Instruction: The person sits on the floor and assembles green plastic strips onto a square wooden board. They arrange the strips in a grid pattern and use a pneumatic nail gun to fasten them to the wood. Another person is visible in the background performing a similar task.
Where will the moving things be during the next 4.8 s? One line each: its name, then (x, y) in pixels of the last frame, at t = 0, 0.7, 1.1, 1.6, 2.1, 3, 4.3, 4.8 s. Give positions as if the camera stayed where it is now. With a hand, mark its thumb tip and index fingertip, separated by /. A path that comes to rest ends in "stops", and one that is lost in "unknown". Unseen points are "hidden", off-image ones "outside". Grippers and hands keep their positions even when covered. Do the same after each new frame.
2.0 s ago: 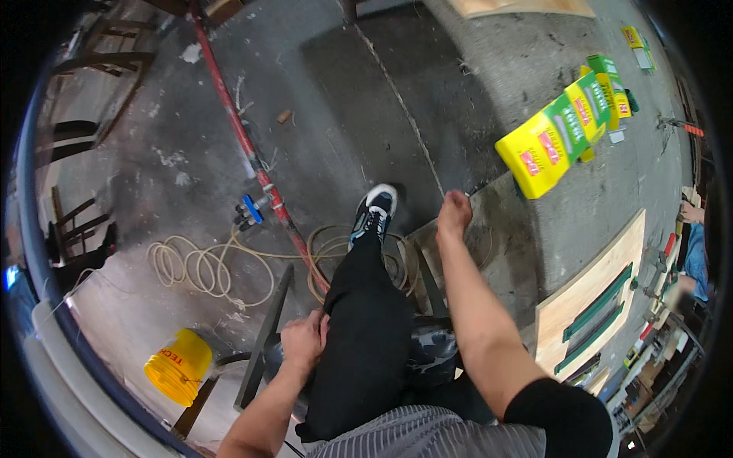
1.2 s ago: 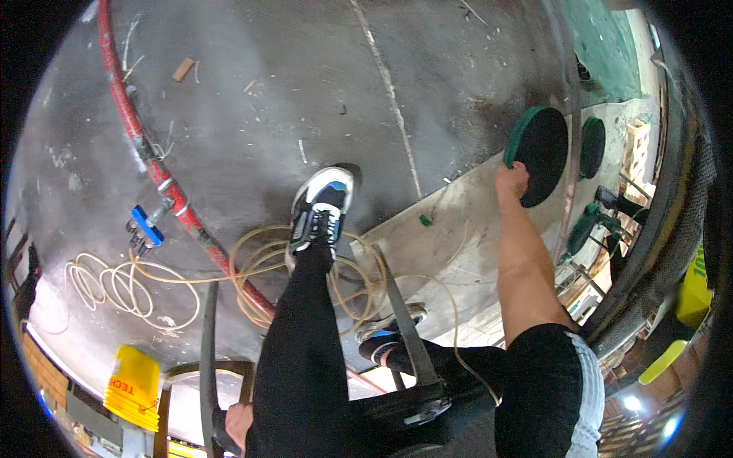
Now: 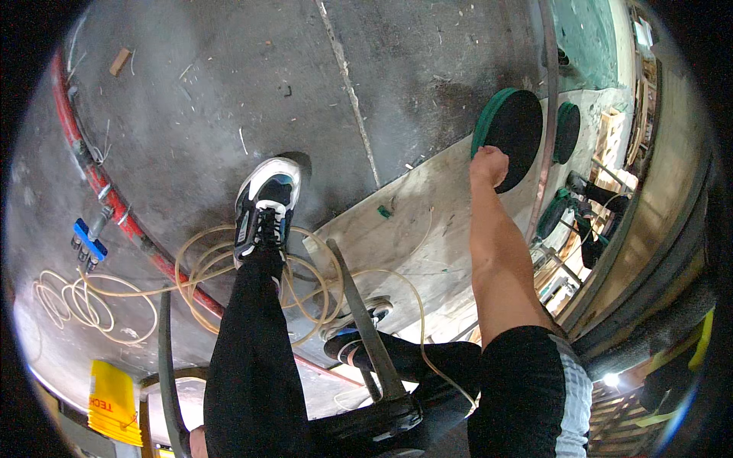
roll of green webbing: (508, 137) (498, 150) (427, 211) (403, 225) (394, 245) hidden hidden hidden
left hand: (232, 415)/(224, 406) (226, 423)/(217, 414) (229, 426)/(220, 417) (204, 418)/(201, 405) (197, 378)/(187, 361) outside (352, 238)/(339, 210) (360, 232)/(346, 206)
right hand: (481, 148)/(485, 147) (461, 180)/(465, 181) (377, 284)/(380, 286) (388, 284)/(391, 281) (405, 270)/(414, 259) (452, 293)/(444, 272) (411, 304)/(399, 305) (414, 300)/(402, 300)

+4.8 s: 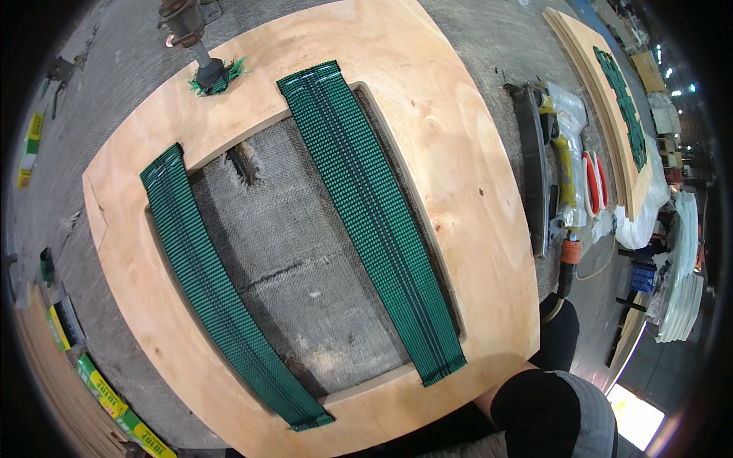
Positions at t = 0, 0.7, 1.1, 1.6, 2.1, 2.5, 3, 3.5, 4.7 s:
roll of green webbing: hidden (347, 343) (370, 348) (344, 345) (372, 336) (395, 341) (348, 350) (352, 337) (375, 344)
left hand: (283, 356)/(278, 349) (293, 346)/(301, 342) (315, 337)/(323, 336) (281, 331)/(301, 332) (299, 326)/(312, 321) (293, 320)/(298, 317) (261, 342)/(266, 337) (320, 334)/(304, 314) (357, 346)/(347, 328)
right hand: (421, 246)/(429, 249) (386, 293)/(383, 303) (382, 319)/(387, 287) (379, 372)/(375, 324) (395, 360)/(403, 308) (415, 346)/(420, 297) (400, 371)/(394, 338) (387, 365)/(379, 326) (387, 361)/(383, 318)

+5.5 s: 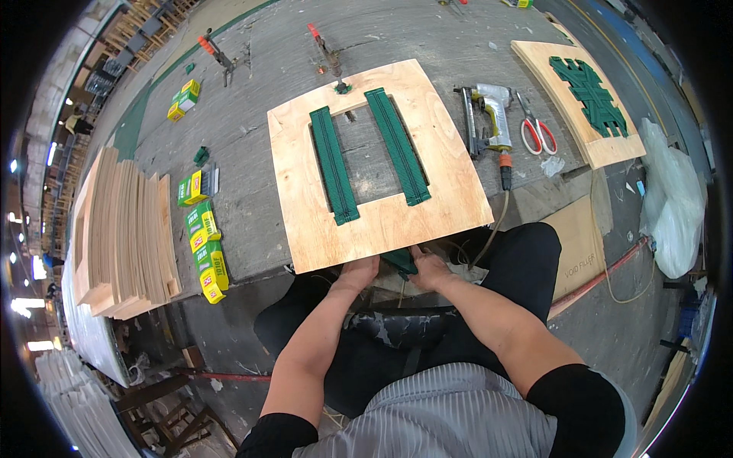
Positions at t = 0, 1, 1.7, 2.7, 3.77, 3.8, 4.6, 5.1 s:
roll of green webbing: (397, 260) (407, 267) (422, 279) (427, 284) (414, 271) (412, 272) (432, 301) hidden
long green webbing strap: hidden hidden hidden hidden (373, 259) (371, 260) (379, 296) hidden
left hand: (381, 250)/(379, 240) (401, 258)/(398, 249) (404, 252)/(406, 247) (411, 255)/(411, 250) (358, 256)/(354, 243) (354, 258)/(350, 244) (341, 255)/(352, 252) (357, 282)/(365, 283)
right hand: (410, 278)/(413, 246) (409, 260)/(410, 254) (414, 260)/(415, 256) (416, 262)/(420, 256) (420, 272)/(432, 239) (420, 273)/(433, 239) (445, 267)/(443, 251) (437, 264)/(433, 248)

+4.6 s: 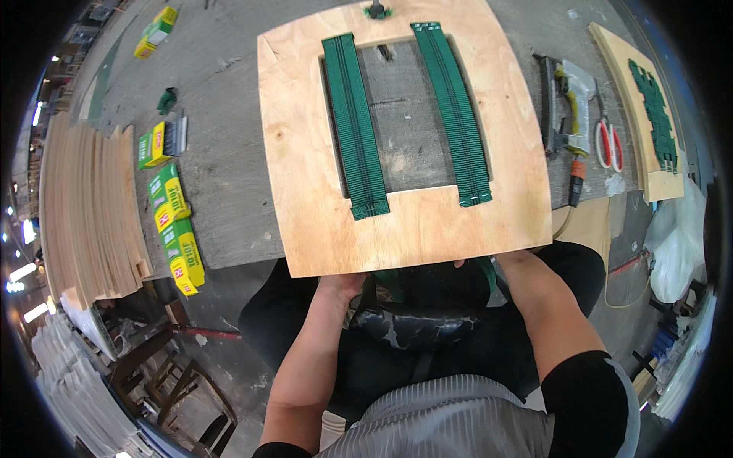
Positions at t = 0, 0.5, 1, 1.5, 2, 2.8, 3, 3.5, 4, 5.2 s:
roll of green webbing: (441, 286) hidden hidden hidden (446, 279) hidden hidden hidden hidden (484, 314)
long green webbing strap: (386, 284) hidden hidden hidden (417, 274) (487, 348) (506, 351) (546, 364) (483, 316) (413, 262)
left hand: (343, 230)/(357, 224) (359, 260)/(367, 258) (363, 244)/(368, 239) (370, 229)/(371, 222) (406, 258)/(407, 248) (486, 334)/(492, 317) (501, 341)/(517, 330) (545, 392)/(551, 399) (483, 307)/(489, 305) (406, 262)/(409, 258)
right hand: (462, 251)/(461, 228) (451, 243)/(448, 221) (446, 240)/(442, 219) (449, 237)/(443, 216) (447, 259)/(437, 244) (495, 328)/(495, 325) (516, 350)/(519, 344) (581, 373)/(577, 374) outside (529, 450)/(531, 450)

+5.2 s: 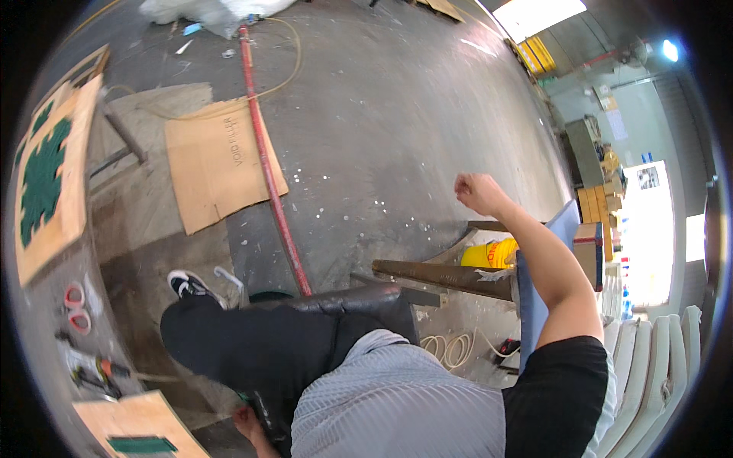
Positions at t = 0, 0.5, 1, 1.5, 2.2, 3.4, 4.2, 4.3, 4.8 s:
long green webbing strap: (244, 398) hidden hidden hidden (234, 435) outside outside outside outside
left hand: (246, 404)/(242, 404) (250, 382)/(234, 378) (243, 369)/(231, 366) (234, 397)/(224, 390) (236, 456)/(236, 457) outside outside outside outside
right hand: (459, 194)/(460, 188) (437, 194)/(437, 195) (493, 230)/(491, 230) (363, 215)/(370, 213) (245, 219)/(240, 212) outside unknown

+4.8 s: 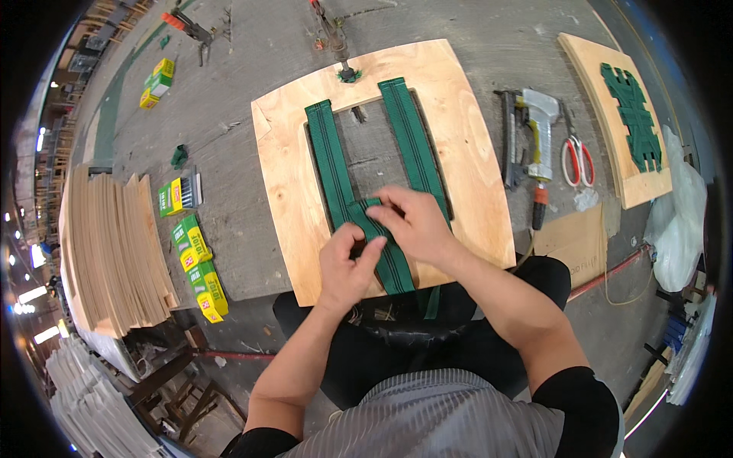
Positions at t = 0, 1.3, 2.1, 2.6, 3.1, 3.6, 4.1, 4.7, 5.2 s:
long green webbing strap: (384, 250) (401, 293) (465, 262) (429, 301) (413, 307) (419, 285) (408, 201) (404, 192) (401, 192)
left hand: (380, 240)/(367, 244) (394, 274)/(389, 265) (352, 284)/(298, 265) (419, 286)/(420, 280) (408, 281)/(409, 278) (409, 261)/(403, 254) (364, 138)/(352, 122) (374, 130)/(357, 101) (370, 127)/(353, 99)
right hand: (373, 208)/(378, 204) (412, 274)/(420, 258) (476, 245)/(482, 239) (448, 293)/(452, 287) (436, 296)/(432, 293) (432, 253)/(432, 249) (376, 105)/(378, 101) (363, 88)/(366, 87) (519, 86)/(524, 87)

